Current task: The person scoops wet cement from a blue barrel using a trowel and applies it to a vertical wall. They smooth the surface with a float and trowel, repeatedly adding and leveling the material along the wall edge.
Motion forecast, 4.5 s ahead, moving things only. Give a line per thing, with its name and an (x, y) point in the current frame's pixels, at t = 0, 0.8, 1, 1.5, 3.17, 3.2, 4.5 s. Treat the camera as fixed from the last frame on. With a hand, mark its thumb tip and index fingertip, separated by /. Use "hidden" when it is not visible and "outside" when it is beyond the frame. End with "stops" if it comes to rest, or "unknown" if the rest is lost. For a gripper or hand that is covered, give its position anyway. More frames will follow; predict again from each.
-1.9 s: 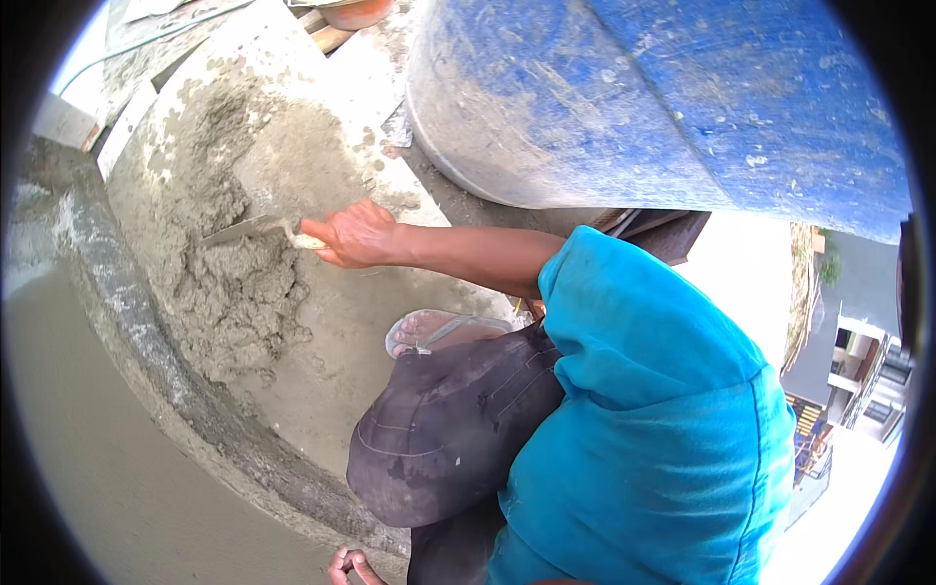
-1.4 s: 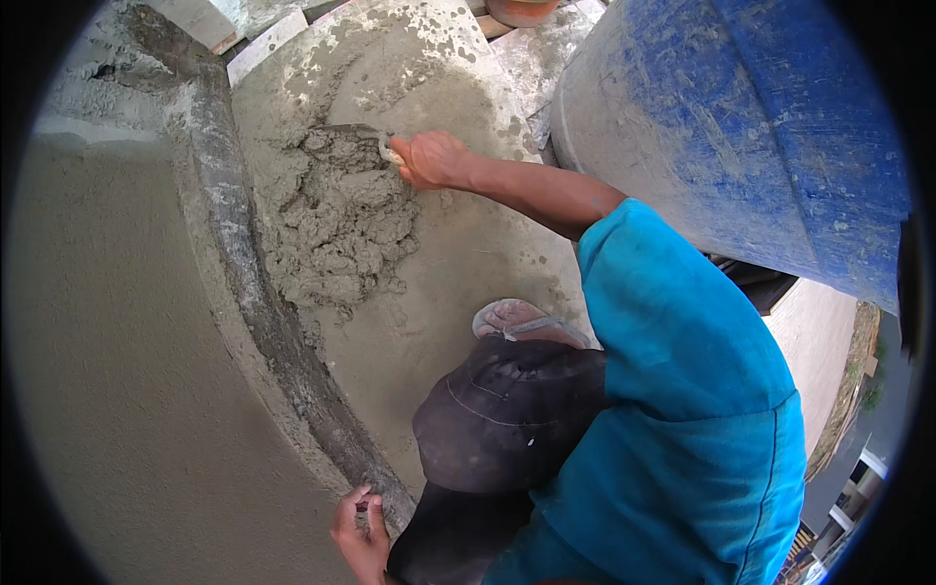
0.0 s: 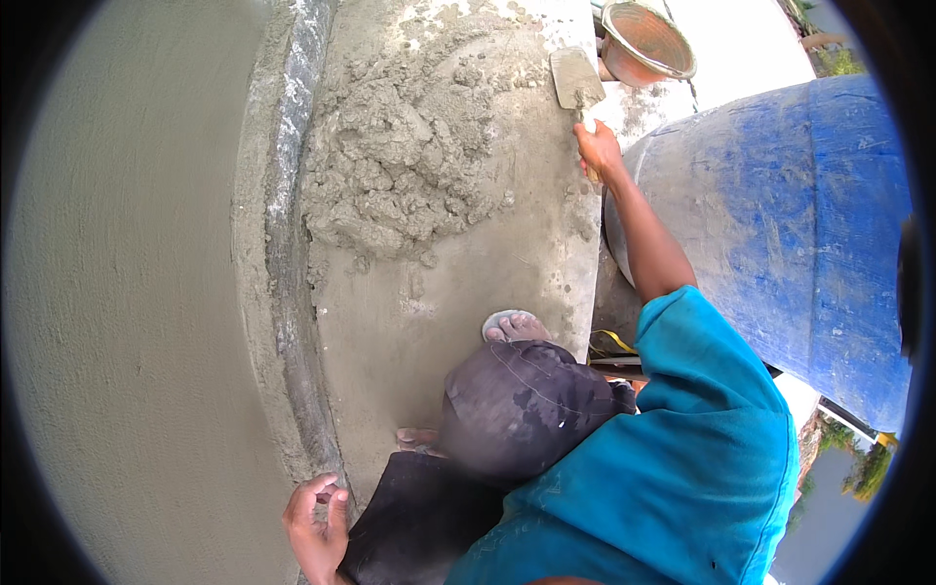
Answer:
wooden-handled trowel: (582, 102) (479, 115) (515, 195) (460, 132) (490, 207) stops
left hand: (344, 491)/(332, 482) (357, 501)/(344, 492) (382, 515)/(361, 505) (368, 501)/(353, 491) unknown
right hand: (566, 133)/(571, 135) (522, 155)/(527, 137) (518, 225)/(520, 226) (494, 176)/(502, 158) unknown

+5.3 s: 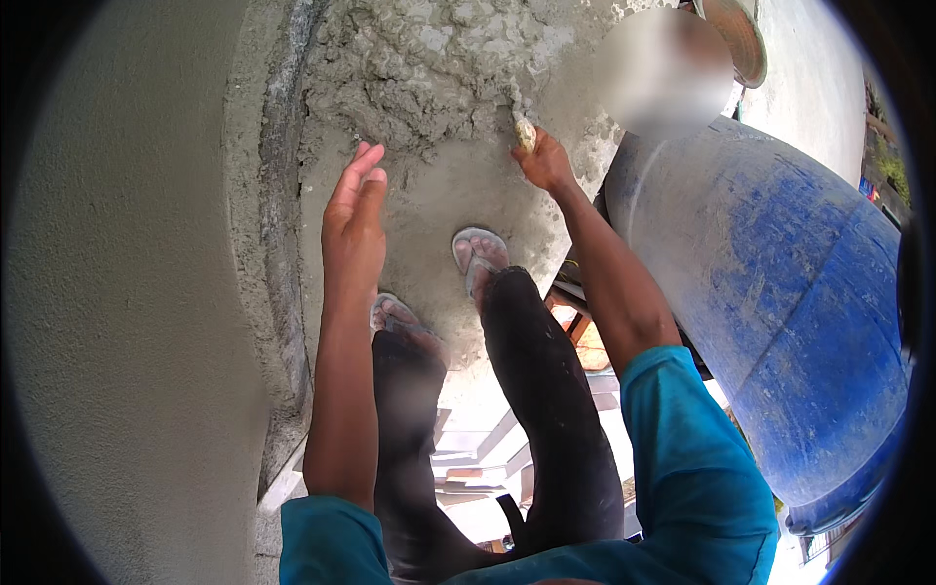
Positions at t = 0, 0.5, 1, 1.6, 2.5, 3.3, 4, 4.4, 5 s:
wooden-handled trowel: (518, 111) (469, 106) (593, 30) (482, 91) (425, 142) (457, 168) (529, 171) (439, 109) (548, 145)
left hand: (373, 170)/(376, 149) (335, 257)/(331, 237) (302, 349)/(282, 322) (331, 333)/(315, 302) (320, 373)/(305, 344) (311, 351)/(290, 309) (298, 303)/(278, 260) (296, 325)/(278, 282) (314, 349)/(291, 311)
right hand: (514, 151)/(531, 136) (481, 151)/(483, 147) (576, 69)/(587, 69) (482, 138)/(487, 138) (422, 176)/(427, 179) (454, 207)/(458, 210) (491, 215)/(507, 205) (420, 140)/(427, 136) (506, 175)/(510, 165)

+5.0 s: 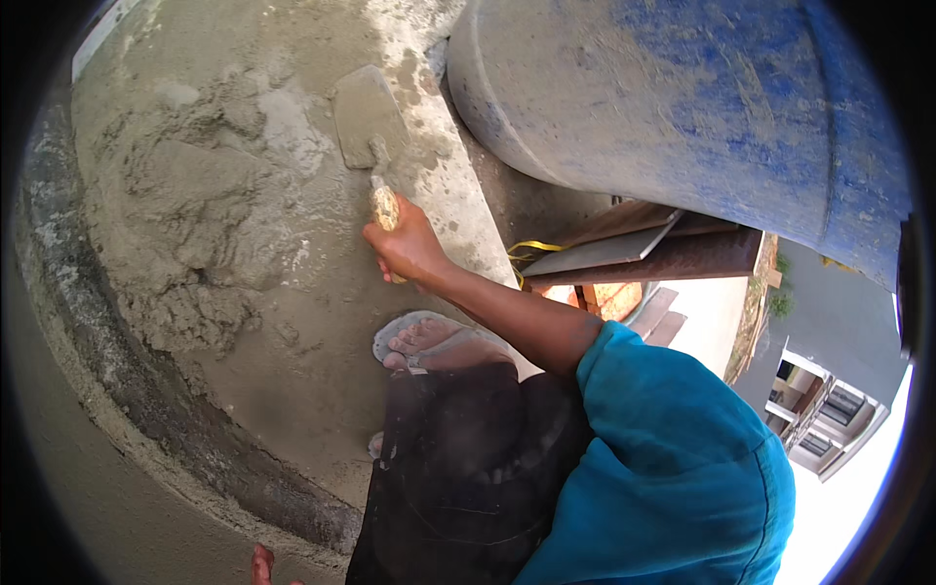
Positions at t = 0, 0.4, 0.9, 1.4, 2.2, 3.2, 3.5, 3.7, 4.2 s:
wooden-handled trowel: (376, 158) (248, 192) (281, 167) (241, 212) (277, 290) (186, 370) (191, 297) (210, 285) (210, 293)
left hand: outside/(259, 558) outside/(294, 577) outside outside outside (189, 340)/(196, 290) (239, 292)/(238, 248) (250, 283)/(249, 250) (253, 291)/(260, 270)
right hand: (360, 230)/(361, 214) (300, 232)/(300, 204) (346, 216)/(338, 187) (285, 255)/(285, 243) (312, 318)/(317, 307) (316, 418)/(290, 287) (660, 289)/(658, 286) (716, 254)/(710, 263) (723, 231)/(699, 223)

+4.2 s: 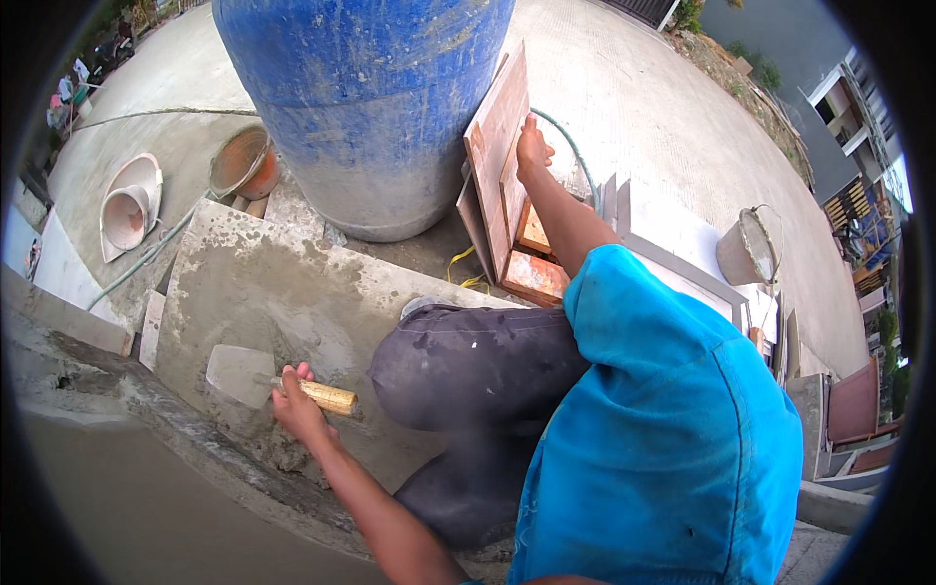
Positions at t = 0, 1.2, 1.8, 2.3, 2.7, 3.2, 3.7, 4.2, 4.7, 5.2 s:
wooden-handled trowel: (272, 383) (278, 381) (277, 383) (278, 381) (279, 380) (287, 391) (279, 402) stops
large pinkish ceramic tile: (494, 146) (494, 146) (494, 146) (494, 146) (493, 152) (510, 158) (506, 168) (521, 174) (512, 171) (496, 167)
left hand: (284, 370)/(291, 369) (294, 367)/(299, 369) (292, 368)/(298, 372) (296, 367)/(301, 370) (298, 370)/(303, 373) (302, 383)/(308, 388) stops
right hand: (525, 117)/(525, 131) (521, 106)/(517, 118) (513, 113)/(509, 125) (504, 116)/(507, 121) (510, 93)/(494, 72) (528, 83)/(508, 77) (546, 90)/(524, 80) (563, 95)/(545, 84) (548, 95)/(530, 84) (522, 89)/(503, 77)

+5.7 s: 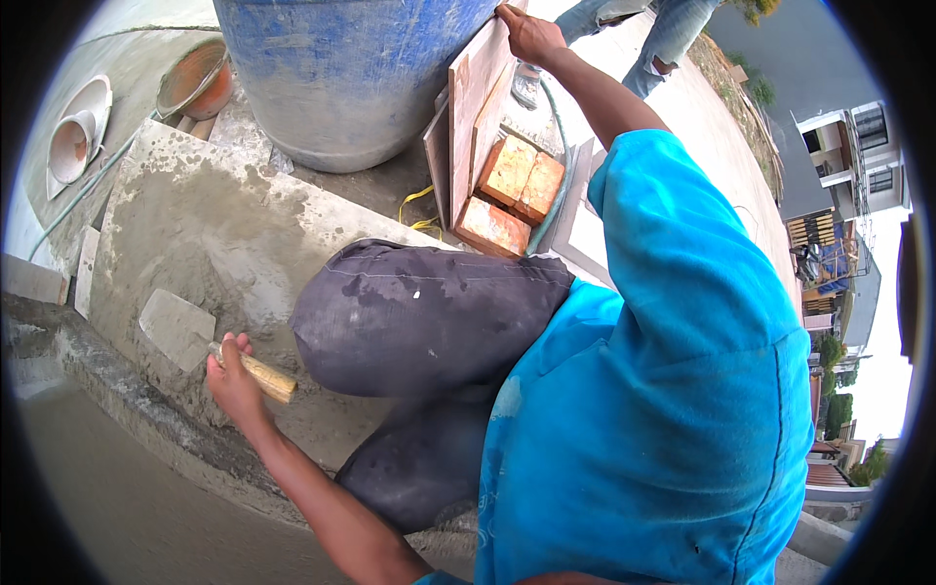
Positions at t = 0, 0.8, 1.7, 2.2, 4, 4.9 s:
wooden-handled trowel: (209, 345) (215, 337) (214, 343) (206, 358) (159, 322) (176, 334)
left hand: (228, 336)/(235, 338) (232, 327)/(239, 330) (232, 334)/(239, 341) (230, 337)/(233, 351) (142, 316)/(144, 308) (167, 459)/(166, 452)
right hand: (501, 21)/(502, 12) (465, 221)/(473, 201) (346, 152)/(349, 132) unknown

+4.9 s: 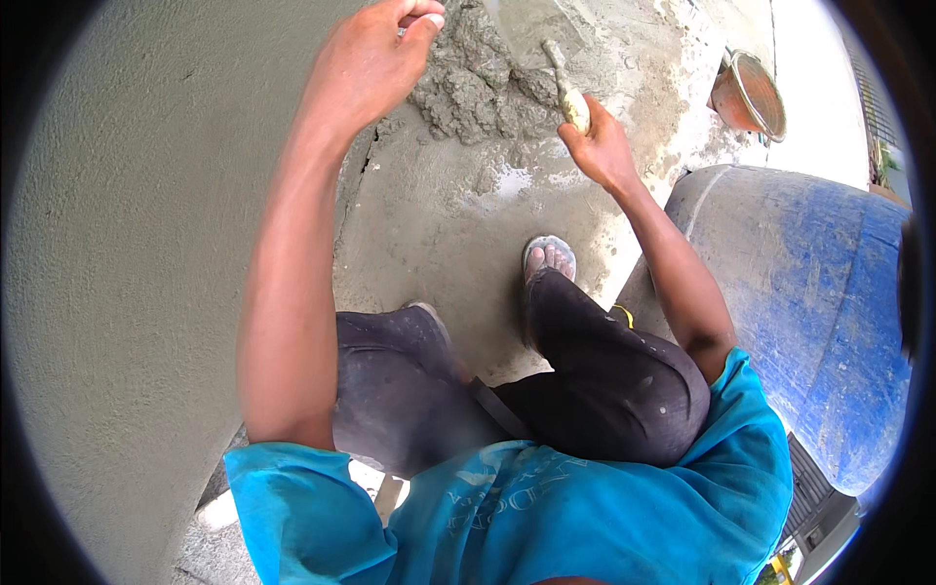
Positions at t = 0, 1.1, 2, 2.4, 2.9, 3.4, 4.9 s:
wooden-handled trowel: (557, 61) (481, 209) (652, 83) (589, 117) (674, 111) (603, 79) (666, 82)
left hand: (432, 20)/(428, 15) (298, 73)/(295, 59) (328, 86)/(327, 70) (332, 108)/(327, 95) (333, 132)/(326, 112) (367, 124)/(356, 106) (376, 296)/(357, 244)
right hand: (564, 126)/(572, 105) (512, 228)/(523, 233) (638, 136)/(658, 114) (575, 139)/(575, 141) (652, 124)/(648, 128) (597, 122)/(605, 118) (657, 120)/(657, 120)

